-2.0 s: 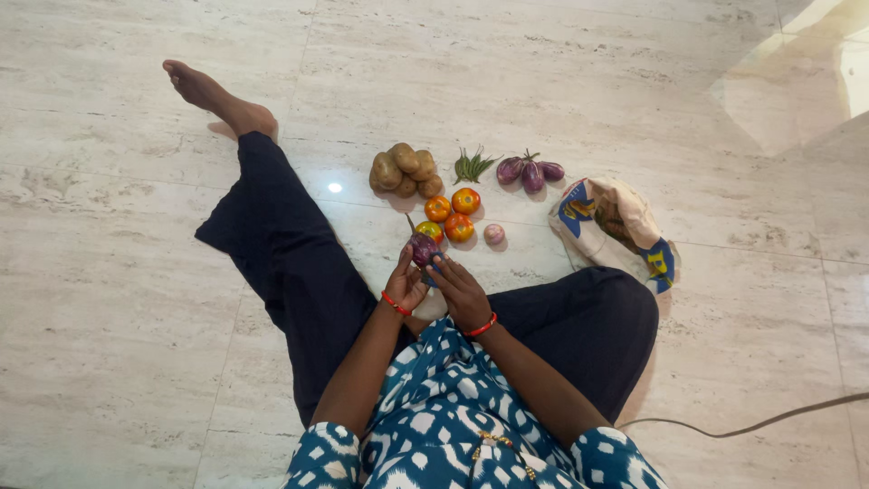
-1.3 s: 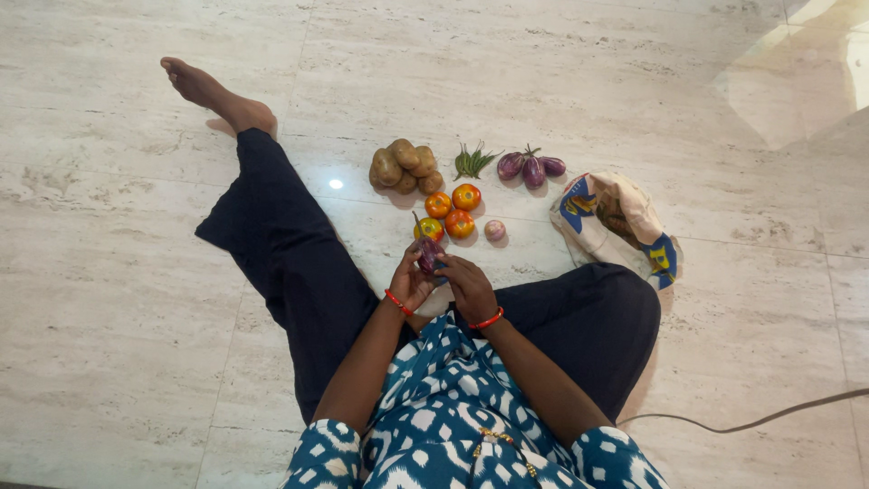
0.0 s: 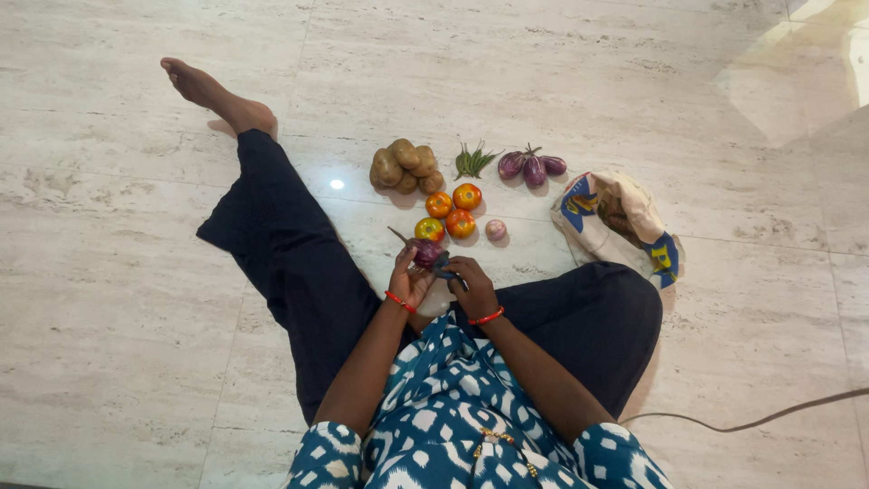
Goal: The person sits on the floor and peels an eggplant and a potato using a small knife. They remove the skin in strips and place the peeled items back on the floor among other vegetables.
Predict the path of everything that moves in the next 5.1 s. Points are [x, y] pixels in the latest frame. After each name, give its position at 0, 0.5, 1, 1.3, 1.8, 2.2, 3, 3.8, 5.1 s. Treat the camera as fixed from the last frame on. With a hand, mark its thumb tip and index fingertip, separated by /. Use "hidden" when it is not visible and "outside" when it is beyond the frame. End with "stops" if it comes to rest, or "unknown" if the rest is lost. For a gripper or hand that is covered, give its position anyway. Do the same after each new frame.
large purple eggplant with long stem: [426, 253] [438, 258] [459, 285] [455, 280] [428, 255] [434, 258] [450, 280] [423, 255] [433, 261]
small blue peeling knife: [448, 270] [465, 268] [474, 258] [455, 253] [442, 261] [443, 260] [461, 256] [441, 277] [453, 272]
left hand: [413, 248]/[418, 239] [428, 260]/[427, 239] [461, 282]/[461, 260] [450, 273]/[448, 254] [412, 248]/[424, 243] [420, 251]/[430, 244] [448, 271]/[455, 262] [415, 248]/[413, 245] [420, 251]/[436, 249]
right hand: [452, 280]/[447, 267] [467, 266]/[466, 256] [474, 260]/[475, 247] [467, 268]/[460, 249] [449, 278]/[442, 259] [452, 278]/[445, 254] [469, 264]/[462, 248] [443, 286]/[439, 272] [456, 274]/[453, 264]

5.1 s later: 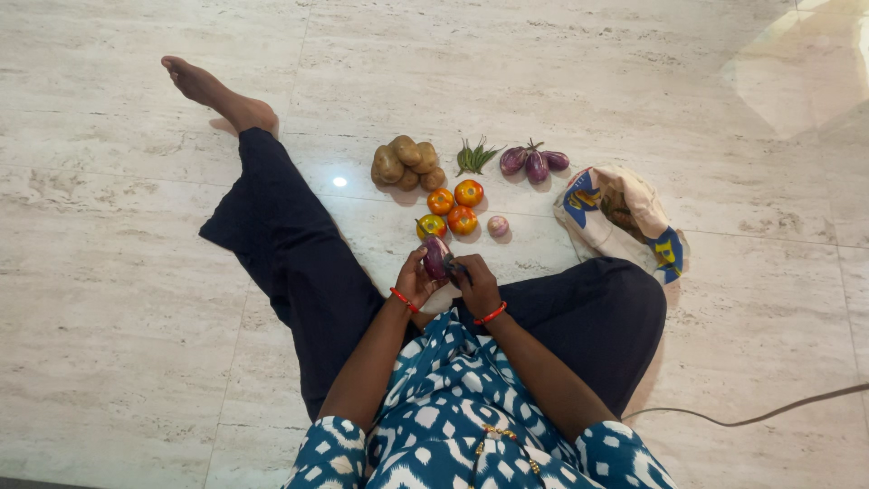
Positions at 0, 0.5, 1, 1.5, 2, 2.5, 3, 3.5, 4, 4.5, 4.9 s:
large purple eggplant with long stem: [436, 258] [455, 277] [454, 277] [440, 259] [442, 263] [455, 277] [435, 260] [453, 274] [443, 262] [434, 254] [443, 258]
small blue peeling knife: [455, 269] [470, 255] [460, 251] [453, 252] [445, 250] [470, 255] [457, 268] [474, 258] [465, 259] [449, 273] [471, 258]
left hand: [422, 248]/[439, 246] [448, 270]/[458, 256] [447, 267]/[456, 255] [429, 252]/[432, 242] [438, 255]/[445, 244] [453, 271]/[459, 259] [436, 255]/[438, 244] [450, 270]/[455, 258] [439, 260]/[440, 247] [427, 249]/[432, 246] [434, 252]/[436, 248]
right hand: [458, 271]/[455, 261] [476, 256]/[472, 246] [469, 262]/[463, 246] [461, 269]/[453, 249] [455, 273]/[446, 250] [470, 256]/[467, 245] [454, 275]/[450, 255] [465, 260]/[466, 248] [461, 264]/[458, 253] [452, 278]/[447, 266] [470, 258]/[468, 250]

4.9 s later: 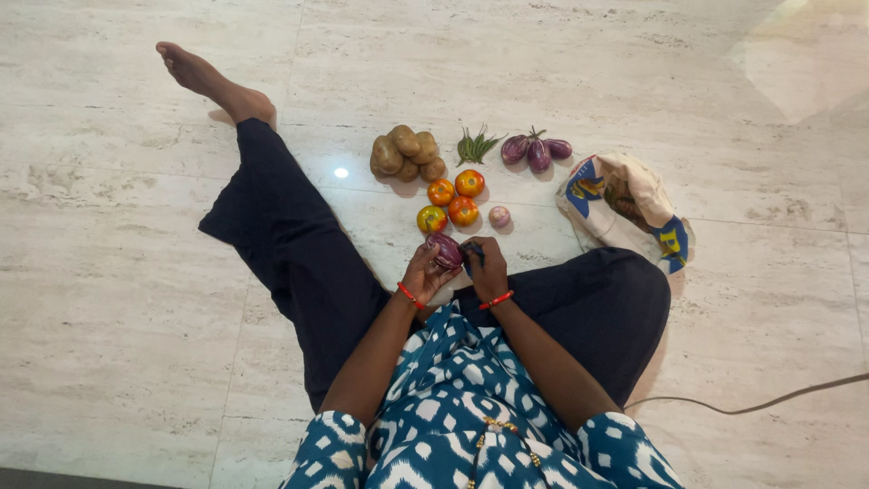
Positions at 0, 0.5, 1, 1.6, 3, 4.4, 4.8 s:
small blue peeling knife: [472, 251] [473, 251] [476, 249] [455, 259] [459, 254] hidden [453, 256]
left hand: [435, 246]/[437, 241] [438, 250]/[435, 239] [450, 260]/[449, 243] [436, 252]/[430, 240] [440, 256]/[435, 236] [429, 246]/[428, 246] [439, 255]/[439, 244]
right hand: [471, 251]/[469, 243] [470, 252]/[471, 244] [472, 250]/[471, 241] [452, 267]/[448, 246] [462, 264]/[460, 236] [435, 278]/[439, 243] [448, 261]/[450, 239]

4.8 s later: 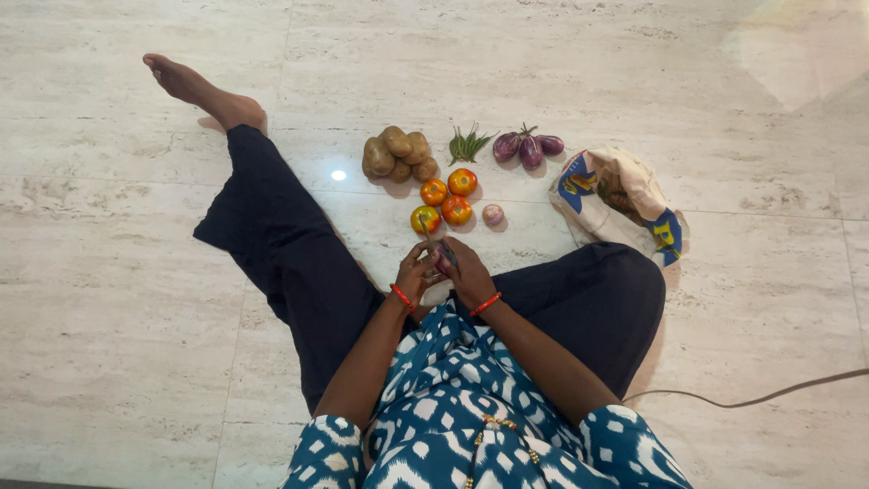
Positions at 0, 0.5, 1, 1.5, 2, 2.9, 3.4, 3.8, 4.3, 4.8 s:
large purple eggplant with long stem: [441, 257] [439, 258] [439, 261] [440, 258] [441, 261] [442, 263] [449, 263] [452, 263] [464, 262] [459, 249]
small blue peeling knife: [449, 255] [439, 253] [441, 255] [440, 261] [439, 257] [441, 263] [452, 255] [457, 257] [480, 243] [474, 233]
left hand: [435, 254]/[436, 244] [430, 248]/[432, 246] [430, 246]/[433, 247] [426, 247]/[430, 251] [423, 248]/[425, 251] [433, 248]/[430, 254] [431, 251]/[434, 253] [430, 250]/[413, 244] [445, 264]/[449, 257] [449, 269]/[456, 273]
right hand: [444, 261]/[446, 238] [437, 279]/[444, 240] [434, 279]/[442, 239] [439, 278]/[438, 243] [432, 277]/[440, 241] [435, 281]/[441, 243] [435, 277]/[444, 243] [438, 276]/[448, 246] [476, 240]/[465, 244] [473, 240]/[471, 222]

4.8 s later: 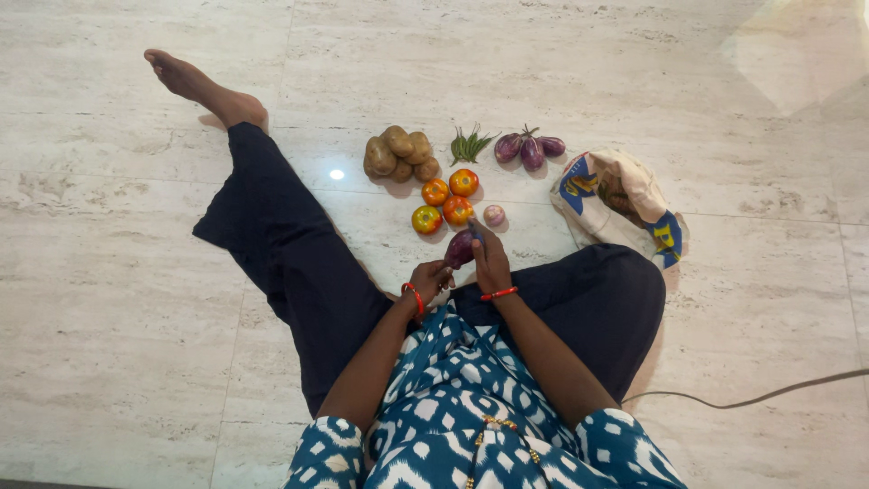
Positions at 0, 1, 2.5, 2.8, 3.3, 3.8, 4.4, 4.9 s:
large purple eggplant with long stem: [460, 249] [460, 233] [479, 260] [476, 263] [445, 212] [478, 178] [544, 99] [558, 105]
small blue peeling knife: [475, 232] [437, 265] [477, 238] [473, 241] [500, 220] [521, 218] [564, 124] [558, 136]
left hand: [449, 268]/[457, 272] [441, 266]/[445, 272] [456, 273]/[463, 283] [459, 275]/[462, 268] [459, 218]/[457, 211] [483, 190]/[486, 187] [447, 206]/[450, 199] [455, 211]/[458, 204]
right hand: [474, 240]/[473, 221] [437, 273]/[431, 257] [494, 236]/[469, 239] [490, 239]/[469, 241] [501, 216]/[496, 204] [509, 213]/[505, 218] [559, 117]/[561, 127] [547, 135]/[554, 138]

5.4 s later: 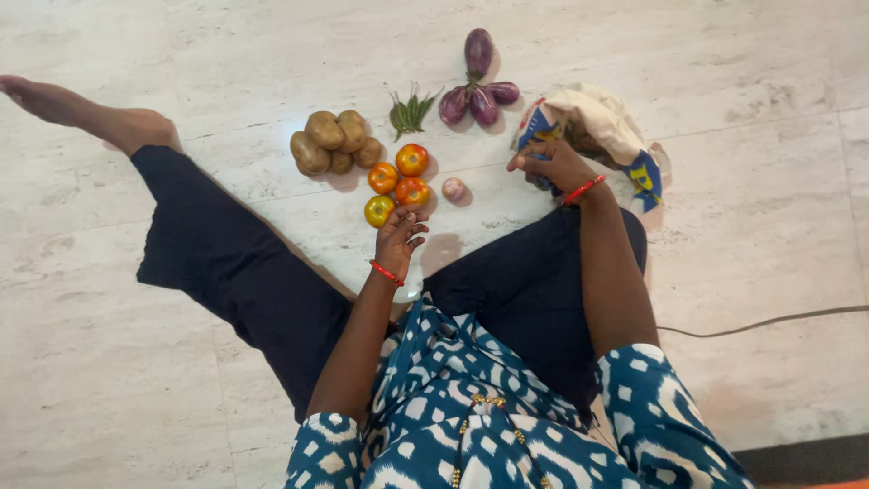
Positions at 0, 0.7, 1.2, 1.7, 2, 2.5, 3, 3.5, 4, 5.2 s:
small blue peeling knife: [538, 156] hidden hidden hidden hidden hidden [624, 156] [555, 183] [565, 180] [604, 154]
purple eggplant: hidden hidden hidden hidden hidden hidden hidden [493, 178] [494, 178] [513, 176]
cream cloth bag with blue and yellow print: [591, 144] [592, 149] [602, 148] [598, 153] [595, 148] [593, 155] [580, 154] [586, 161] [586, 161] [589, 151]
left hand: [411, 217]/[415, 209] [427, 220]/[431, 213] [431, 217]/[434, 211] [424, 224]/[427, 217] [425, 223]/[428, 216] [407, 237]/[409, 231] [410, 233]/[412, 225] [467, 218]/[455, 181] [497, 188]/[487, 164] [508, 171]/[497, 173]
right hand: [518, 166]/[518, 170] [581, 170]/[592, 160] [608, 138]/[638, 128] [597, 139]/[623, 137] [591, 141]/[608, 143] [599, 139]/[607, 148] [613, 148]/[613, 138] [536, 190]/[531, 180] [545, 185]/[541, 177] [587, 151]/[607, 150]

